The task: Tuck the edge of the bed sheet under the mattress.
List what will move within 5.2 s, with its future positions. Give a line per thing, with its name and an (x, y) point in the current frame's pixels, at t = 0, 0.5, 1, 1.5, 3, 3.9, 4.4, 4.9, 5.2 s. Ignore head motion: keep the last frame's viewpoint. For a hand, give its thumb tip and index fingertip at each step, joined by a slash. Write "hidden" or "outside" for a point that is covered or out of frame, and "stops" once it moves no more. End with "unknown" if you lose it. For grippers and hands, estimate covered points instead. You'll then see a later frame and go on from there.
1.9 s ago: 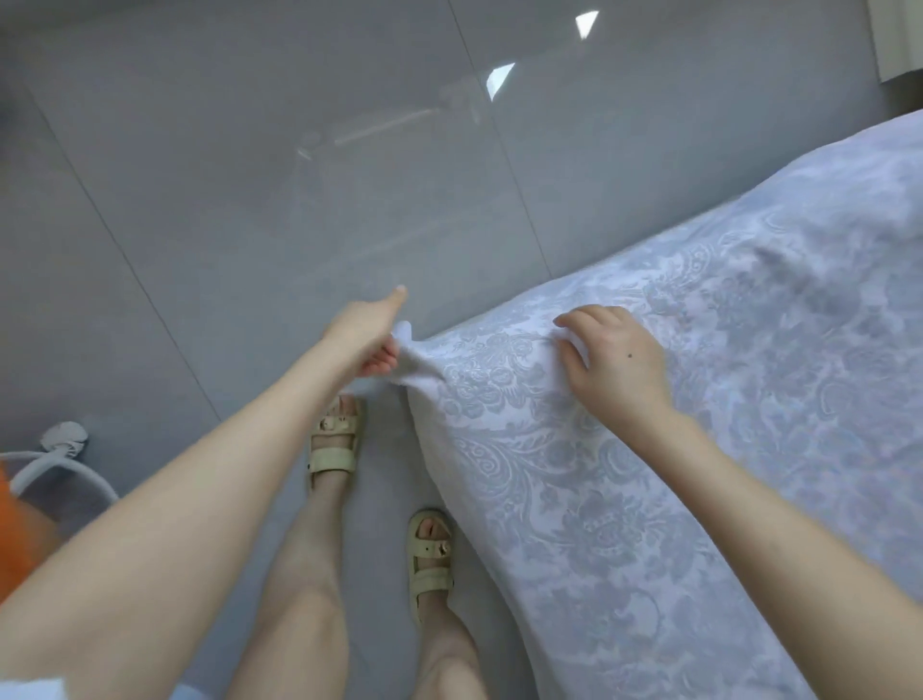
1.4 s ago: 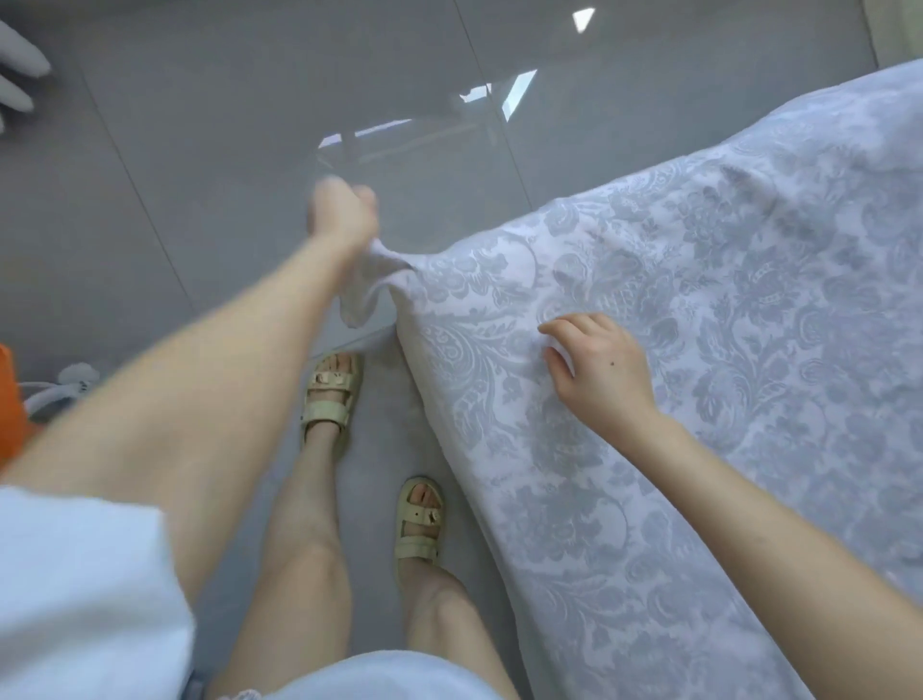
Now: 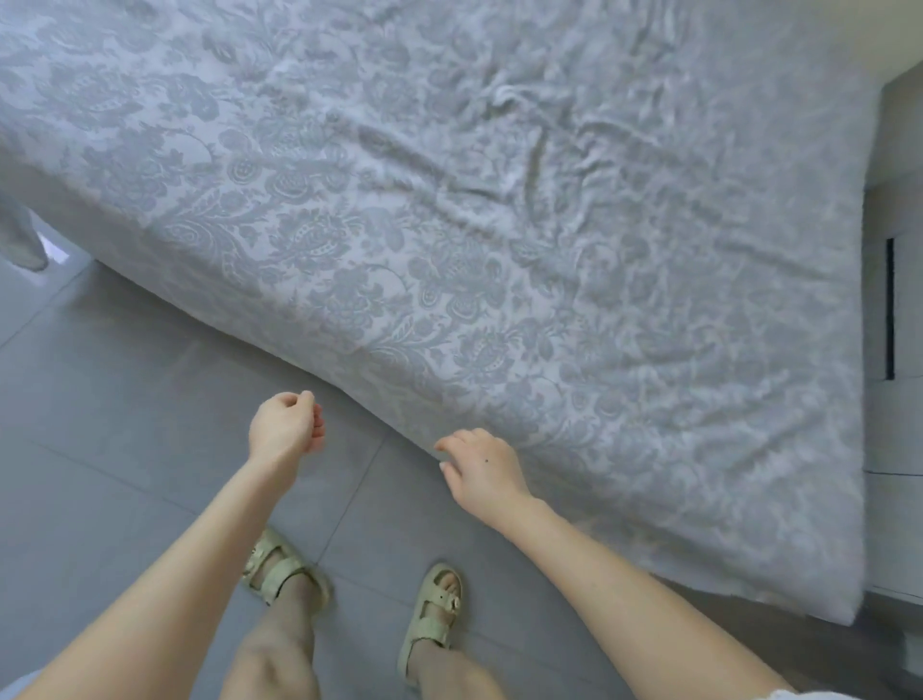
grey floral bed sheet: (534, 245) (534, 245) (693, 382) (594, 285) (92, 40) (43, 1) (148, 15) (146, 19) (130, 36)
left hand: (305, 396)/(319, 413) (595, 449)/(592, 428) (601, 455)/(594, 443) (404, 380)/(406, 396) outside outside unknown
right hand: (443, 455)/(437, 437) (636, 465)/(656, 436) (662, 533)/(655, 540) (544, 395)/(542, 402) outside outside outside/(43, 25) (4, 15)/(68, 22) outside/(23, 28)

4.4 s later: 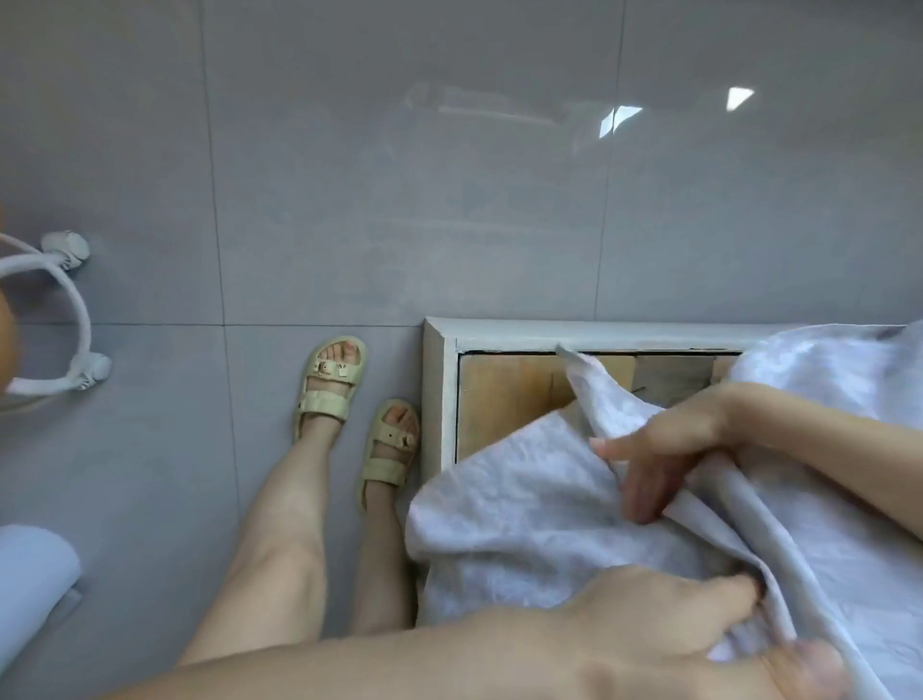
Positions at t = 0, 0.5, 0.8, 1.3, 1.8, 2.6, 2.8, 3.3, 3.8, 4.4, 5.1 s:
grey floral bed sheet: (707, 534) (700, 543) (667, 508) (656, 501) (657, 518) (591, 552) (599, 564) (605, 558) (600, 572) (597, 569) (601, 552)
right hand: (582, 442)/(622, 523) (611, 362)/(644, 432) (595, 300)/(608, 371) (504, 315)/(526, 354) (525, 305)/(542, 340) (399, 490)/(441, 475) (413, 492)/(469, 492) (413, 480)/(471, 461) (388, 601)/(429, 569) (391, 563)/(454, 554) (466, 405)/(462, 353)

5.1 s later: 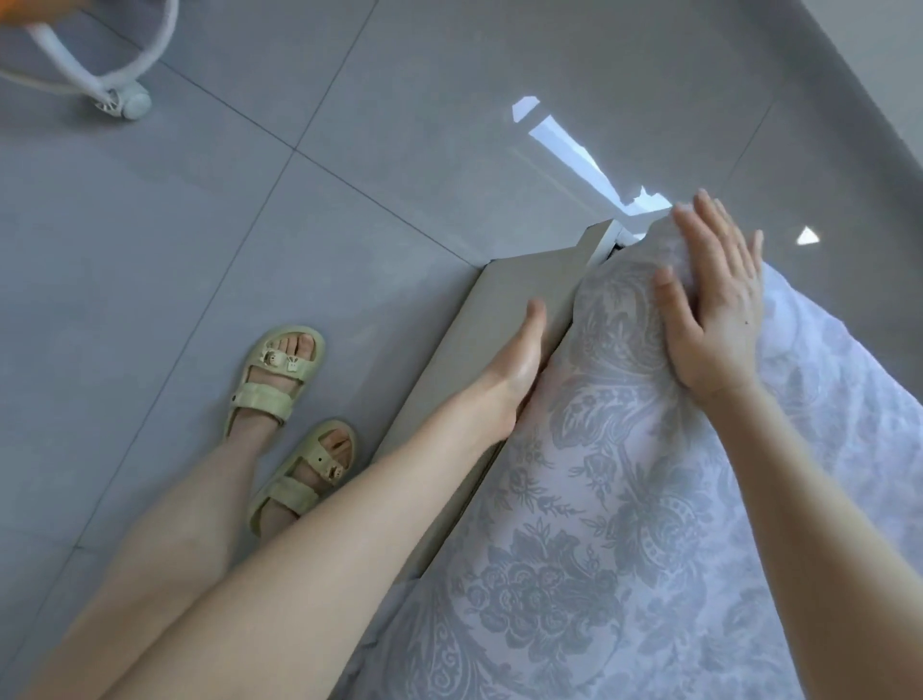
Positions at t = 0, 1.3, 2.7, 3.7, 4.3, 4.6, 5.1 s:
grey floral bed sheet: (663, 520) (679, 486) outside outside outside outside outside
left hand: (549, 305)/(586, 364) (619, 123)/(614, 229) (321, 690)/(330, 665) (327, 697)/outside outside outside outside
right hand: (667, 257)/(677, 210) (696, 235)/(685, 221) (309, 674)/(352, 657) (332, 658)/(401, 605) outside outside outside

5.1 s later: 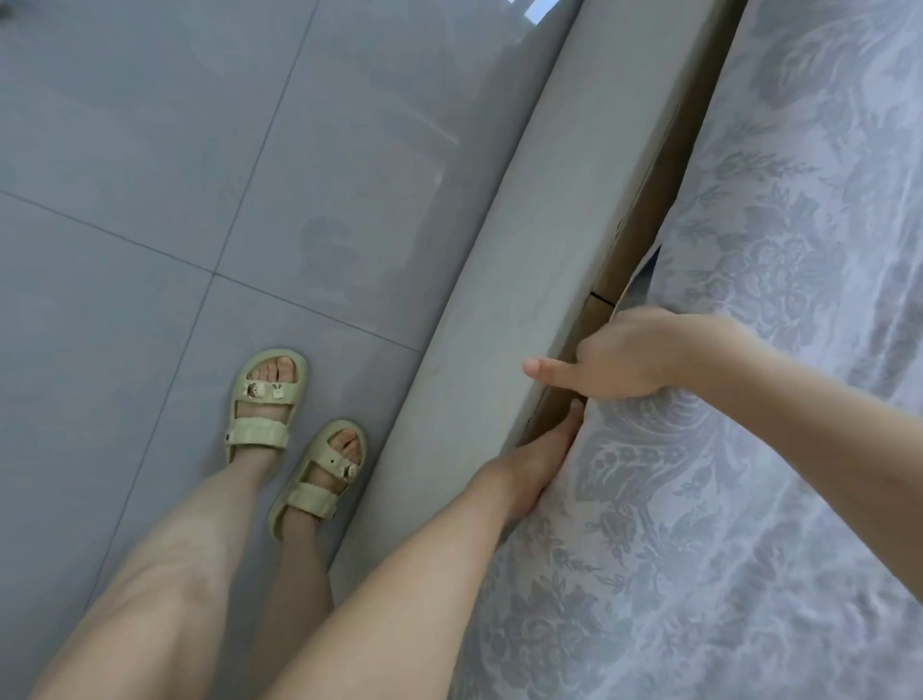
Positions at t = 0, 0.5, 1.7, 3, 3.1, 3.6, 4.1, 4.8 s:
grey floral bed sheet: (736, 433) (722, 422) (606, 598) (630, 607) (628, 607) outside outside outside
left hand: (591, 387)/(616, 412) (559, 306)/(618, 345) (368, 619)/(396, 631) (445, 627)/(482, 651) (448, 619)/(485, 625) outside outside outside
right hand: (523, 368)/(602, 393) (549, 304)/(595, 289) (393, 595)/(449, 557) (409, 595)/(468, 542) (404, 592)/(464, 547) outside/(389, 698) outside outside

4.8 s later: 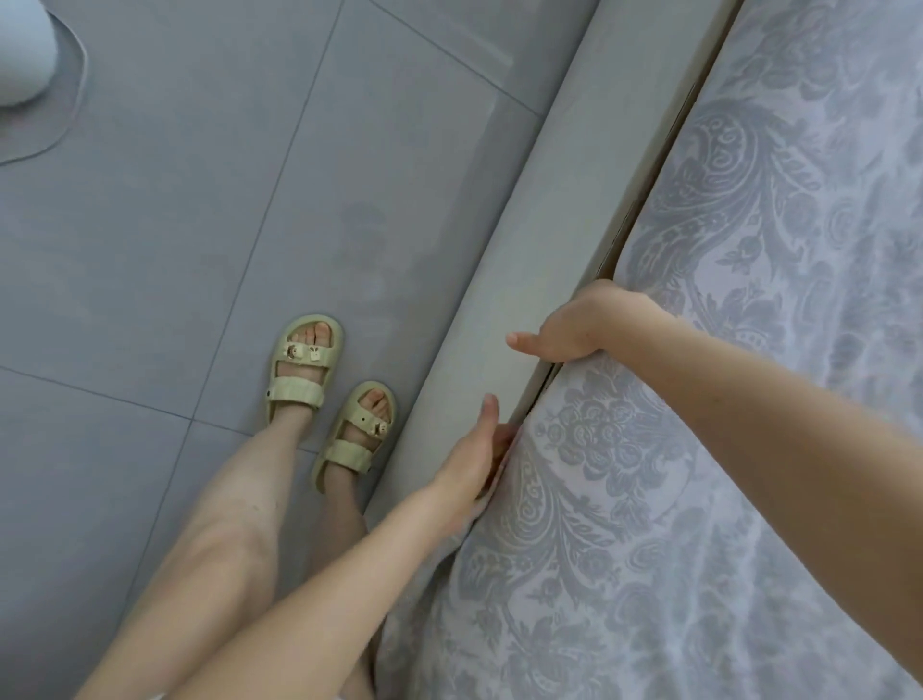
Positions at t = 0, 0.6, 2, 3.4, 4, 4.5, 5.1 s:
grey floral bed sheet: (721, 419) (684, 483) (612, 628) (821, 250) stops
left hand: (495, 393)/(543, 426) (490, 462)/(520, 479) (412, 625)/(448, 633) outside unknown
right hand: (510, 340)/(550, 334) (471, 445)/(523, 417) (411, 564)/(460, 533) outside unknown

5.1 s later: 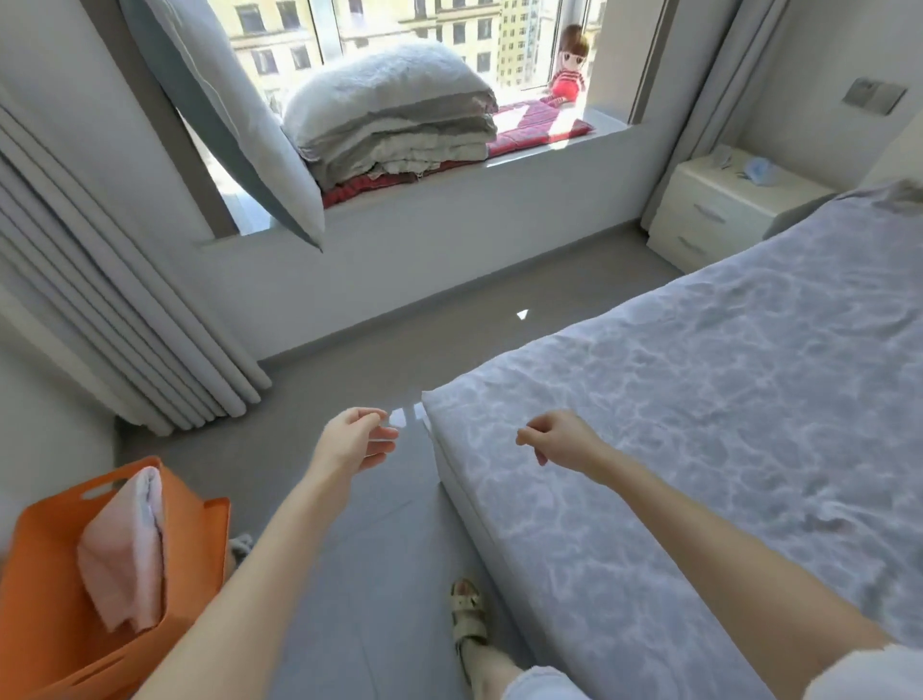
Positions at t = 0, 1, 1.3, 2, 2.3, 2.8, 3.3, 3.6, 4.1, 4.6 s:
grey floral bed sheet: (721, 426) (721, 426) (721, 426) (751, 284) (728, 295) (725, 283) (729, 309) (736, 295) (915, 495) (915, 495)
left hand: (374, 419)/(389, 418) (456, 253)/(457, 252) (514, 275)/(514, 275) (637, 283)/(637, 287) (656, 293)/(648, 285) (651, 258)/(643, 260) (650, 305)/(645, 307) (637, 288)/(638, 281) (688, 225)/(688, 222) (787, 194)/(786, 195)
right hand: (524, 432)/(525, 453) (539, 299)/(534, 307) (583, 304)/(603, 313) (647, 310)/(694, 312) (648, 312)/(694, 315) (649, 302)/(694, 309) (649, 304)/(693, 309) (656, 300)/(689, 312) (749, 236)/(749, 240) (822, 209)/(846, 219)

